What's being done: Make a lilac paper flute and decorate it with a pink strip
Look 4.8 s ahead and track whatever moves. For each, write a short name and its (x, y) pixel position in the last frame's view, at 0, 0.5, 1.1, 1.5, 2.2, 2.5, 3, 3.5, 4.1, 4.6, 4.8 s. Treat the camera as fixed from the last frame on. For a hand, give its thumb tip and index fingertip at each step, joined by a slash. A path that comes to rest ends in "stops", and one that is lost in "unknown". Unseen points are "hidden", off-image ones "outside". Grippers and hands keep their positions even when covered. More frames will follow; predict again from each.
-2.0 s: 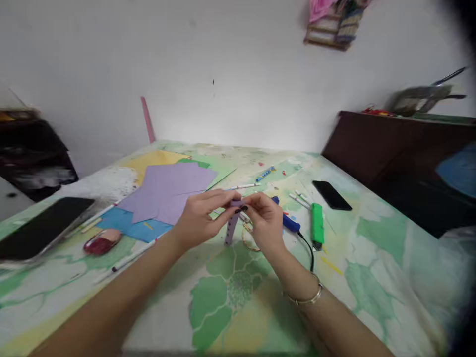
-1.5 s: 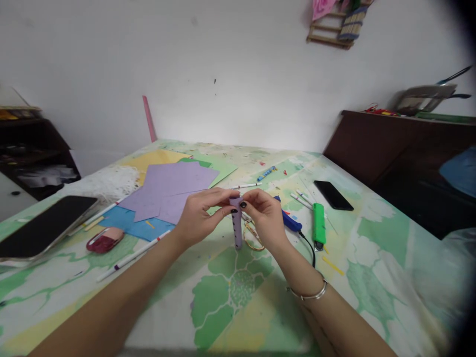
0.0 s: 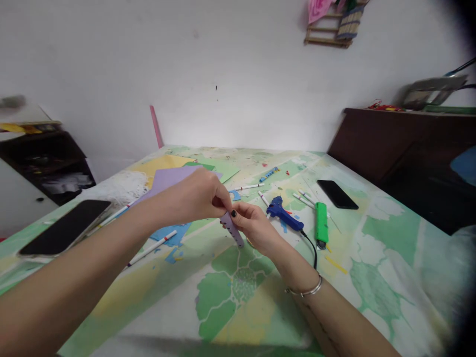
lilac paper flute: (232, 229) (235, 210) (226, 212) (229, 215) (232, 215) (229, 216) (229, 218) (227, 219) (217, 216) (219, 236) (209, 234)
left hand: (226, 210)/(234, 215) (208, 205)/(211, 204) (211, 212)/(214, 213) (218, 218)/(223, 215) (220, 214)/(223, 218) (218, 216)/(225, 217) (221, 221)/(228, 222) (219, 221)/(226, 220) (220, 230)/(218, 218) (223, 217)/(230, 220) (217, 211)/(226, 216)
right hand: (230, 213)/(225, 215) (241, 214)/(231, 199) (238, 216)/(221, 205) (231, 219)/(223, 224) (230, 217)/(226, 224) (234, 215)/(228, 223) (238, 220)/(232, 222) (237, 223)/(230, 224) (230, 221)/(224, 220) (217, 222)/(227, 225) (225, 217)/(228, 218)

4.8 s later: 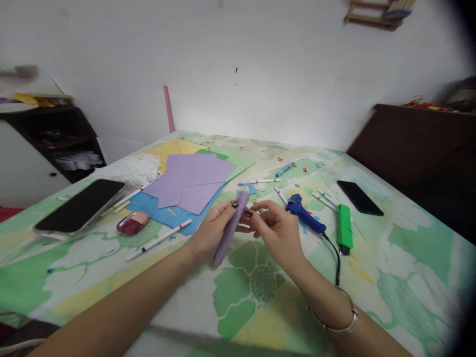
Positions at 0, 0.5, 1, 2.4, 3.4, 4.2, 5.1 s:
lilac paper flute: (231, 228) (235, 229) (244, 224) (243, 234) (249, 222) (255, 223) (256, 222)
left hand: (241, 205)/(249, 210) (248, 213)/(257, 224) (256, 231)/(256, 233) (253, 236)/(245, 241) (253, 226)/(253, 234) (255, 229)/(259, 229) (257, 226)/(256, 240)
right hand: (250, 213)/(251, 213) (260, 209)/(257, 200) (258, 216)/(252, 215) (263, 235)/(239, 234) (256, 218)/(260, 218) (255, 221)/(251, 230) (262, 210)/(262, 226)

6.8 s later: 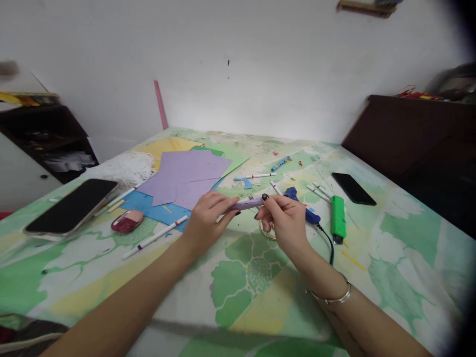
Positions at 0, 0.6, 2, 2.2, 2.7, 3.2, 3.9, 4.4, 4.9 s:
lilac paper flute: (242, 205) (233, 210) (231, 230) (225, 245) (234, 261) (236, 264) (235, 262) (227, 258) (220, 252)
blue hot glue gun: (305, 210) (305, 210) (305, 210) (305, 210) (305, 210) (305, 210) (305, 210) (294, 202) (305, 175)
left hand: (235, 209)/(240, 200) (207, 192)/(216, 180) (247, 211)/(252, 227) (250, 216)/(260, 205) (250, 223)/(247, 215) (249, 223)/(244, 215) (243, 220)/(240, 215) (235, 212)/(233, 208) (233, 209)/(229, 203)
right hand: (265, 195)/(261, 211) (267, 197)/(265, 210) (257, 205)/(259, 221) (254, 210)/(257, 227) (248, 217)/(251, 228) (245, 216)/(253, 210) (252, 210)/(252, 204) (293, 212)/(297, 209) (296, 184)/(294, 187)

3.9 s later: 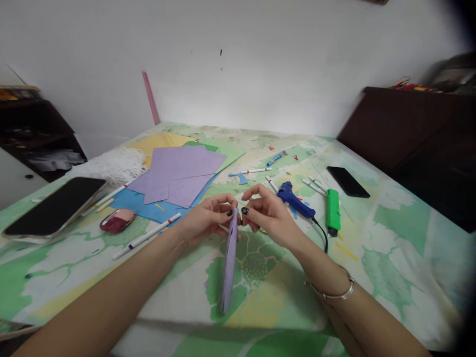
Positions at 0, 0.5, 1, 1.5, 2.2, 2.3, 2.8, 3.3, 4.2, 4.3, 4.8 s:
lilac paper flute: (230, 258) (221, 254) (215, 249) (212, 247) (213, 249) (213, 249) (213, 247) (214, 246) (226, 236) (228, 233) (234, 221)
blue hot glue gun: (295, 201) (290, 196) (300, 168) (269, 194) (267, 197) (266, 197) (266, 202) (266, 207) (287, 188) (292, 182) (286, 196)
left hand: (238, 216)/(235, 210) (230, 208)/(228, 203) (227, 205)/(224, 198) (223, 200)/(220, 195) (226, 203)/(222, 199) (226, 203)/(222, 199) (227, 201)/(223, 198) (226, 203)/(224, 196) (223, 196)/(220, 192) (222, 196)/(219, 191) (221, 192)/(218, 193)
right hand: (247, 206)/(247, 199) (290, 206)/(293, 203) (291, 177)/(290, 180) (261, 211)/(266, 217) (258, 215)/(258, 212) (258, 215)/(256, 210) (259, 222)/(262, 221) (258, 227)/(258, 223) (271, 206)/(273, 203) (276, 194)/(281, 188) (290, 204)/(296, 194)

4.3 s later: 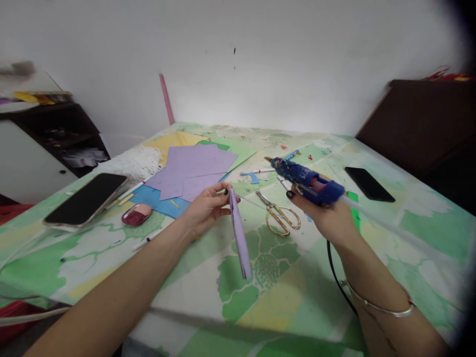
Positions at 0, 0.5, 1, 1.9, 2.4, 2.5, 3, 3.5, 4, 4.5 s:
lilac paper flute: (239, 232) (245, 221) (249, 209) (257, 211) (256, 212) (255, 211) (253, 206) stops
blue hot glue gun: (309, 182) (299, 197) (306, 204) stops
left hand: (234, 195)/(231, 190) (233, 191)/(230, 192) (240, 197)/(238, 197) (247, 203)/(247, 207) (245, 206)/(249, 211) (246, 207)/(249, 212) (237, 195)/(237, 196) (241, 209)/(246, 205) (245, 211)/(249, 210) (244, 209)/(248, 207)
right hand: (290, 195)/(295, 189) (304, 206)/(310, 195) (250, 219)/(247, 210) (255, 215)/(252, 213) (255, 216)/(253, 215) (255, 216)/(254, 218) (256, 218)/(252, 205) (259, 217)/(253, 212) (260, 218)/(253, 213) (256, 216)/(254, 213)

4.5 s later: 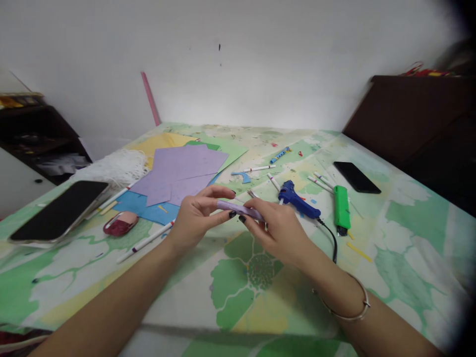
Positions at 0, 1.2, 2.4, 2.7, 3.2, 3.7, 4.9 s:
lilac paper flute: (242, 209) (242, 198) (223, 206) (226, 204) (243, 215) (249, 226) (249, 225)
left hand: (234, 211)/(238, 208) (225, 197)/(222, 183) (227, 194)/(233, 196) (228, 191)/(238, 198) (245, 211)/(250, 222) (255, 222)/(262, 227) (261, 234)/(255, 229)
right hand: (248, 217)/(245, 214) (243, 215)/(244, 208) (218, 242)/(222, 236) (223, 234)/(227, 231) (256, 199)/(252, 191) (262, 192)/(261, 194) (256, 197)/(250, 192)

